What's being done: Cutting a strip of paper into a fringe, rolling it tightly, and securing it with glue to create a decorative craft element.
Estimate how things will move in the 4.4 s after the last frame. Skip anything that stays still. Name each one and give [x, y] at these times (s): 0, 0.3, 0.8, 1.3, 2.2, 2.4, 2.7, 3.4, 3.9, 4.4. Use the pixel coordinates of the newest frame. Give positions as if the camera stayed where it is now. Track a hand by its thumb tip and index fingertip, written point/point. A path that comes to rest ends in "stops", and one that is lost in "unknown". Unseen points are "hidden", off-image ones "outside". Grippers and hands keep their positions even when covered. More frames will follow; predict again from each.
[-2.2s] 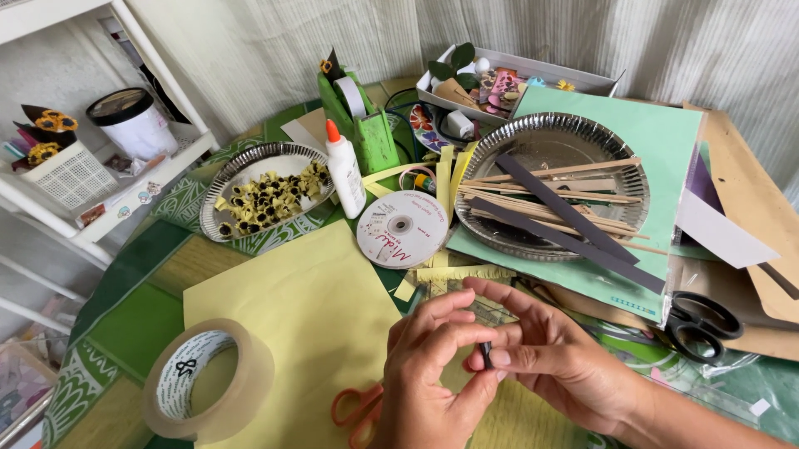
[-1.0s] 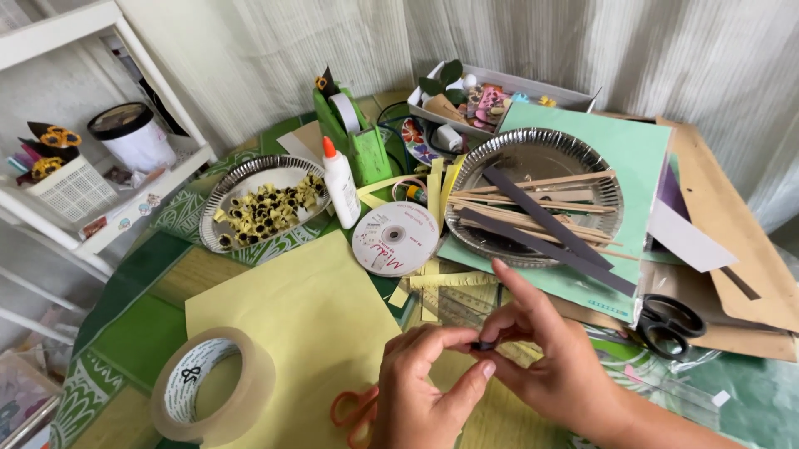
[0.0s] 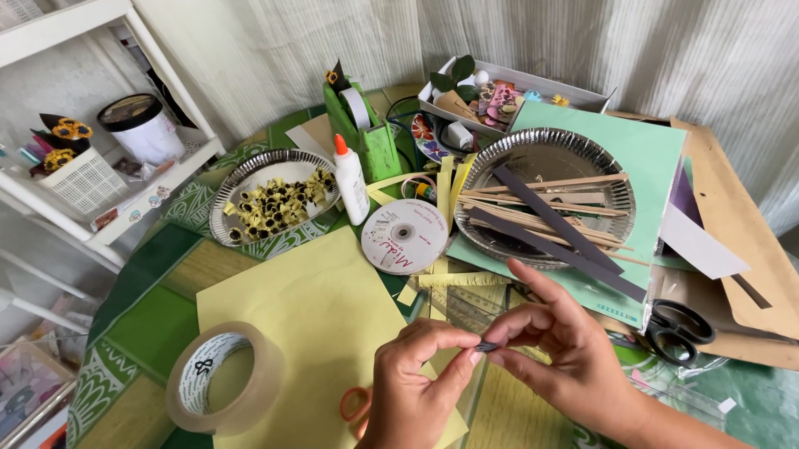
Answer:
small black paper roll: [487, 347] [483, 344] [483, 346] [483, 340] [490, 322] [498, 325] [558, 338] hidden hidden [505, 319]
left hand: [475, 349]/[478, 341] [482, 351]/[479, 335] [483, 355]/[481, 341] [474, 343]/[474, 339] [489, 347]/[479, 336] [500, 331]/[493, 321] [556, 346]/[559, 335] [635, 309]/[566, 230] [459, 265]/[408, 220] [452, 267]/[427, 231]
right hand: [499, 359]/[516, 263] [497, 354]/[516, 260] [496, 354]/[512, 263] [492, 352]/[480, 325] [504, 337]/[514, 281] [507, 344]/[532, 286] [662, 292]/[567, 222] [679, 274]/[566, 227] [608, 396]/[517, 277] [514, 336]/[544, 254]

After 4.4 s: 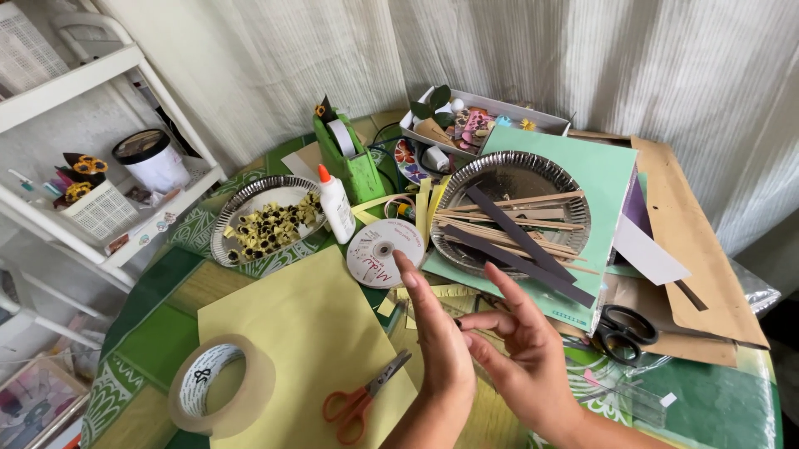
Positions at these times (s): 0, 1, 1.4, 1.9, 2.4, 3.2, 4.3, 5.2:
small black paper roll: [458, 324] hidden hidden hidden [439, 337] [461, 325] [465, 316] [468, 320]
left hand: [405, 280]/[395, 249] [565, 339]/[561, 306] [541, 315]/[497, 279] [402, 286]/[371, 260] [375, 284]/[354, 258] [459, 298]/[466, 291] [456, 313]/[457, 308] [464, 320]/[470, 320]
right hand: [466, 340]/[493, 268] [604, 256]/[529, 223] [564, 282]/[493, 251] [479, 367]/[444, 304] [455, 360]/[455, 300] [467, 334]/[457, 286] [470, 333]/[465, 314] [471, 338]/[470, 315]

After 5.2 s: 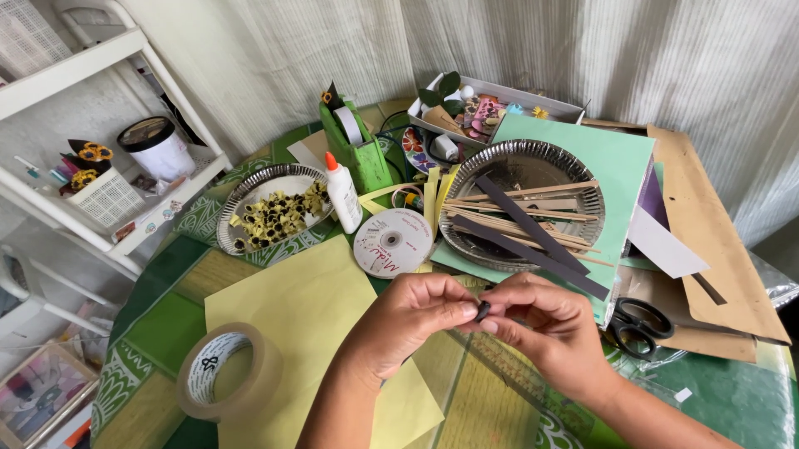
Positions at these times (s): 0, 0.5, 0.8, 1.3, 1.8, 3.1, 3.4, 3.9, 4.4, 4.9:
small black paper roll: [482, 311] [486, 305] [487, 298] [489, 292] [541, 245] [490, 296] [467, 332] [454, 352] [448, 357] [445, 358]
fringed yellow paper strip: hidden hidden hidden hidden hidden [423, 343] [415, 361] [421, 382] [411, 385] [432, 384]
left hand: [478, 311]/[484, 310] [475, 298]/[484, 308] [481, 307]/[487, 302] [488, 305]/[486, 293] [458, 295]/[456, 283] [416, 358]/[423, 337] [411, 373]/[409, 377] [424, 382]/[427, 374] [432, 383]/[428, 382] [437, 389]/[425, 392]
right hand: [485, 329]/[484, 306] [491, 317]/[489, 305] [491, 308]/[494, 302] [500, 303]/[495, 286] [551, 250]/[547, 239] [499, 300]/[484, 282] [473, 335]/[459, 321] [459, 355]/[444, 340] [456, 366]/[438, 349] [455, 364]/[439, 348]

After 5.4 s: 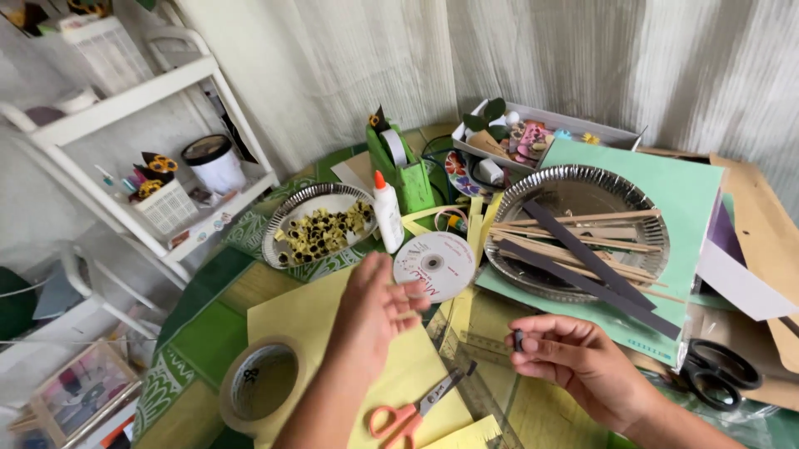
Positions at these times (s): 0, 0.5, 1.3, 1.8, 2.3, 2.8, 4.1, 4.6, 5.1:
small black paper roll: [518, 340] [520, 335] [510, 352] [495, 386] [492, 393] [494, 395] [494, 395] [497, 399] [501, 404]
white glue bottle with orange tip: [388, 216] [399, 211] [417, 319] [408, 330] [420, 338] [421, 340] [394, 332] [443, 358] [432, 354]
left hand: [386, 259]/[382, 252] [367, 212]/[393, 213] [451, 360]/[436, 332] [447, 362]/[431, 326] [463, 375]/[439, 329] [466, 376]/[443, 333] [428, 357]/[413, 316] [481, 398]/[466, 363] [477, 395]/[463, 365]
right hand: [530, 347]/[513, 324] [532, 340]/[515, 318] [521, 360]/[503, 335] [505, 398]/[486, 372] [502, 402]/[484, 376] [501, 403]/[484, 379] [505, 408]/[488, 334] [508, 424]/[495, 337] [506, 416]/[515, 328]

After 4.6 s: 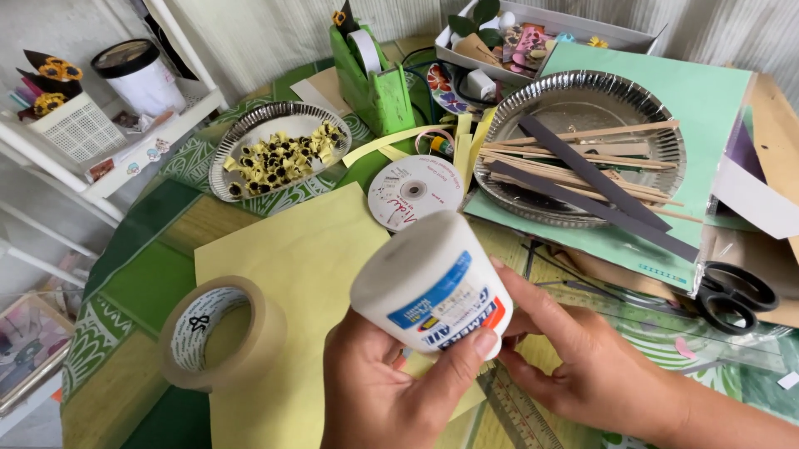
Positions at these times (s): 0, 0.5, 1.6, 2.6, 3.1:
white glue bottle with orange tip: [433, 289] [418, 285] [388, 276] [377, 265] [313, 204]
left hand: [484, 336]/[463, 294] [479, 332]/[459, 297] [451, 314]/[419, 268] [419, 285]/[398, 257] [299, 193]/[199, 161]
right hand: [505, 361]/[493, 264] [503, 353]/[521, 250] [505, 328]/[486, 262] [510, 346]/[473, 262] [508, 342]/[475, 258]

